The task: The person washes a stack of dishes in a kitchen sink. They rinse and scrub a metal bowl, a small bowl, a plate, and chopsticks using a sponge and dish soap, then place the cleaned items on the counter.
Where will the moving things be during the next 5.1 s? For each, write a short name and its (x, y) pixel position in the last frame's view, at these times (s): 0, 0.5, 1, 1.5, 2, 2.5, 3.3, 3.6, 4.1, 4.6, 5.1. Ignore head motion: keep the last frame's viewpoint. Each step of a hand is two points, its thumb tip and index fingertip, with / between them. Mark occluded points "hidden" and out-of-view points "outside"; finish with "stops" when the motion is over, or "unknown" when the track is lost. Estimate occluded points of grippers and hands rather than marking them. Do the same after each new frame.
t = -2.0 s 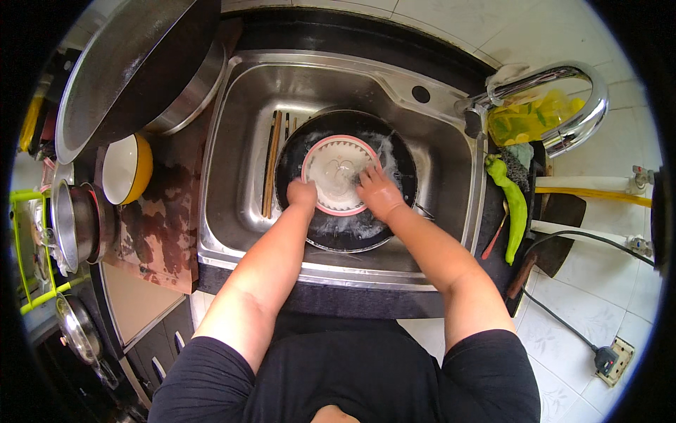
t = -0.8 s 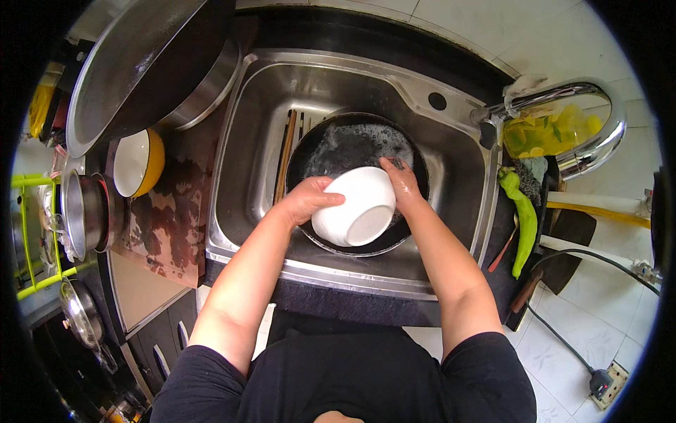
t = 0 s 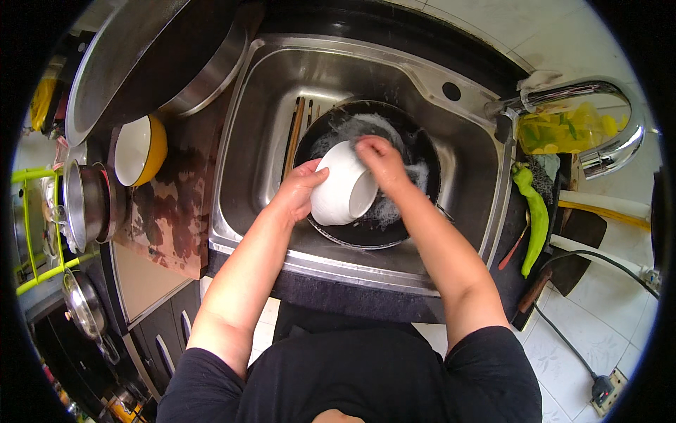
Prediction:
white bowl with pink rim and elephant print: (343, 184) (347, 190) (357, 155) (358, 184) (357, 195) (347, 181) (351, 188) (348, 185) (343, 163) (362, 165) (359, 165)
steel wool scrubber: (365, 145) (325, 171) (397, 167) (391, 155) (385, 143) (389, 164) (377, 152) (365, 145) (324, 177) (414, 172) (383, 163)
left hand: (331, 170)/(339, 163) (333, 175)/(341, 168) (331, 167)/(340, 155) (339, 175)/(351, 171) (350, 191)/(356, 182) (336, 173)/(343, 170) (342, 177)/(349, 168) (327, 164)/(333, 161) (313, 158)/(318, 154) (355, 192)/(356, 184) (356, 193)/(353, 172)
right hand: (357, 155)/(358, 148) (333, 173)/(332, 163) (403, 145)/(386, 143) (392, 134)/(388, 133) (371, 144)/(373, 135) (383, 176)/(388, 166) (371, 150)/(369, 146) (364, 151)/(361, 149) (335, 191)/(336, 169) (421, 158)/(420, 154) (382, 190)/(373, 178)

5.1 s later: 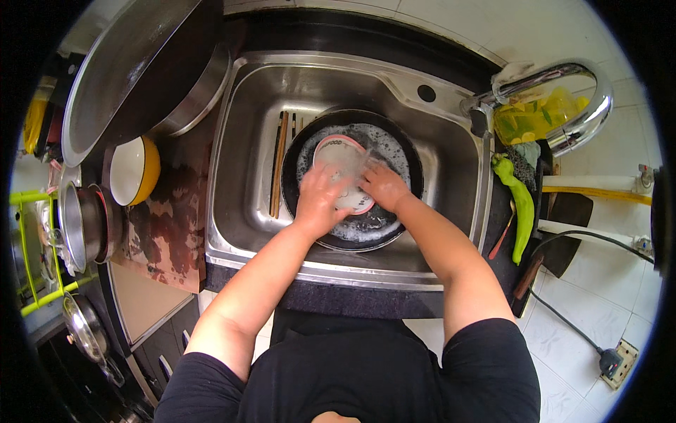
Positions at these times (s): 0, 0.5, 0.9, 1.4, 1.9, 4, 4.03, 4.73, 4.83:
white bowl with pink rim and elephant print: (343, 172) (329, 172) (329, 175) (330, 173) (336, 172) (269, 131) (272, 132) (278, 124) (278, 124)
yellow bowl with white interior: (135, 170) (135, 170) (135, 170) (135, 170) (135, 170) (135, 170) (135, 170) (141, 179) (152, 192)
steel wool scrubber: (367, 169) (354, 168) (354, 173) hidden hidden hidden hidden (348, 134) (371, 156)
left hand: (342, 200)/(338, 179) (314, 194)/(314, 181) (312, 194)/(313, 180) (314, 192)/(312, 177) (316, 198)/(320, 189) (309, 172)/(293, 172) (309, 172)/(295, 173) (163, 193)/(155, 179) (176, 210)/(169, 192)
right hand: (368, 195)/(359, 184) (354, 192)/(348, 177) (355, 196)/(344, 190) (347, 209)/(336, 197) (339, 214)/(332, 204) (295, 99)/(292, 92) (294, 100)/(292, 94) (346, 126)/(351, 124) (361, 154)/(366, 148)

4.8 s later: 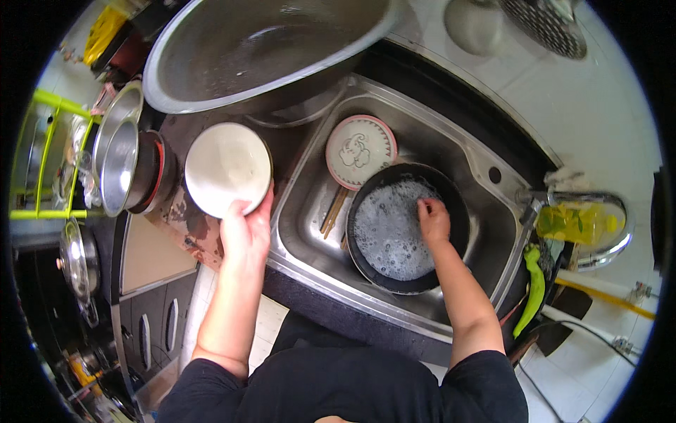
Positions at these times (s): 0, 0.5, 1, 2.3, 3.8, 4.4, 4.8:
yellow bowl with white interior: (228, 170) (396, 213) (391, 215) (397, 217) (396, 212) (404, 209) (406, 212)
steel wool scrubber: (427, 208) (416, 249) (396, 213) (382, 236) hidden (434, 213) (426, 204)
left hand: (248, 198)/(241, 176) (387, 210)/(368, 191) (390, 211)/(371, 194) (387, 211)/(375, 199) (391, 202)/(381, 193) (393, 196)/(398, 189) (405, 218)/(404, 207)
right hand: (420, 204)/(425, 199) (411, 256)/(410, 243) (396, 231)/(389, 221) (380, 243)/(377, 225) (384, 227)/(384, 216) (429, 208)/(434, 202) (417, 206)/(419, 196)

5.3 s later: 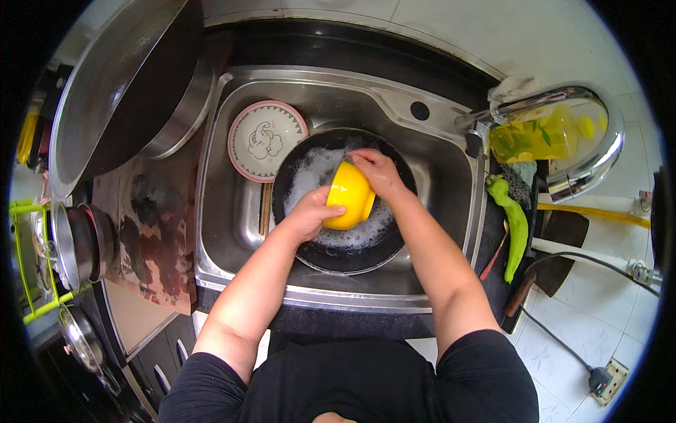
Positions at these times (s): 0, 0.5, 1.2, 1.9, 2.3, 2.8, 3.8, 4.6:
yellow bowl with white interior: (349, 196) (324, 177) (333, 189) (326, 180) (330, 179) (327, 180) (332, 194) (351, 203)
steel wool scrubber: (353, 159) (320, 175) (357, 213) (333, 176) (337, 173) (328, 207) (341, 191) (378, 223)
left hand: (345, 209)/(351, 192) (308, 179)/(318, 169) (305, 180)/(325, 175) (310, 197)/(303, 185) (319, 200)/(316, 192) (321, 189)/(303, 174) (323, 180)/(310, 177) (329, 179)/(340, 176)
right hand: (354, 159)/(348, 159) (321, 194)/(313, 179) (342, 187)/(337, 176) (345, 190)/(331, 180) (346, 190)/(334, 181) (335, 214)/(324, 200) (345, 214)/(333, 206) (374, 196)/(357, 186)

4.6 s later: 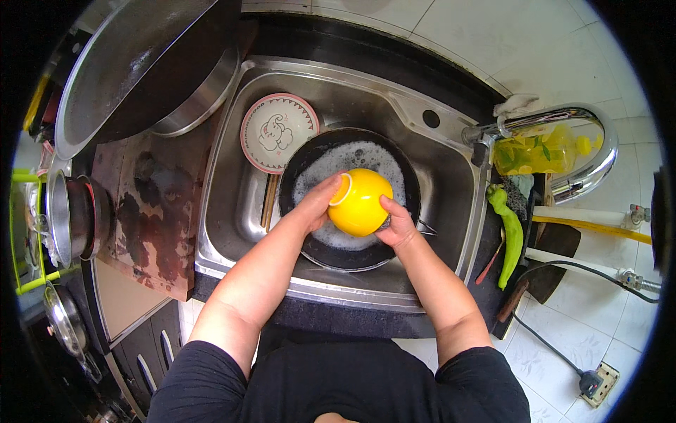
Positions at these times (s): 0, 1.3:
left hand: (340, 176)/(349, 175) (326, 167)/(349, 175)

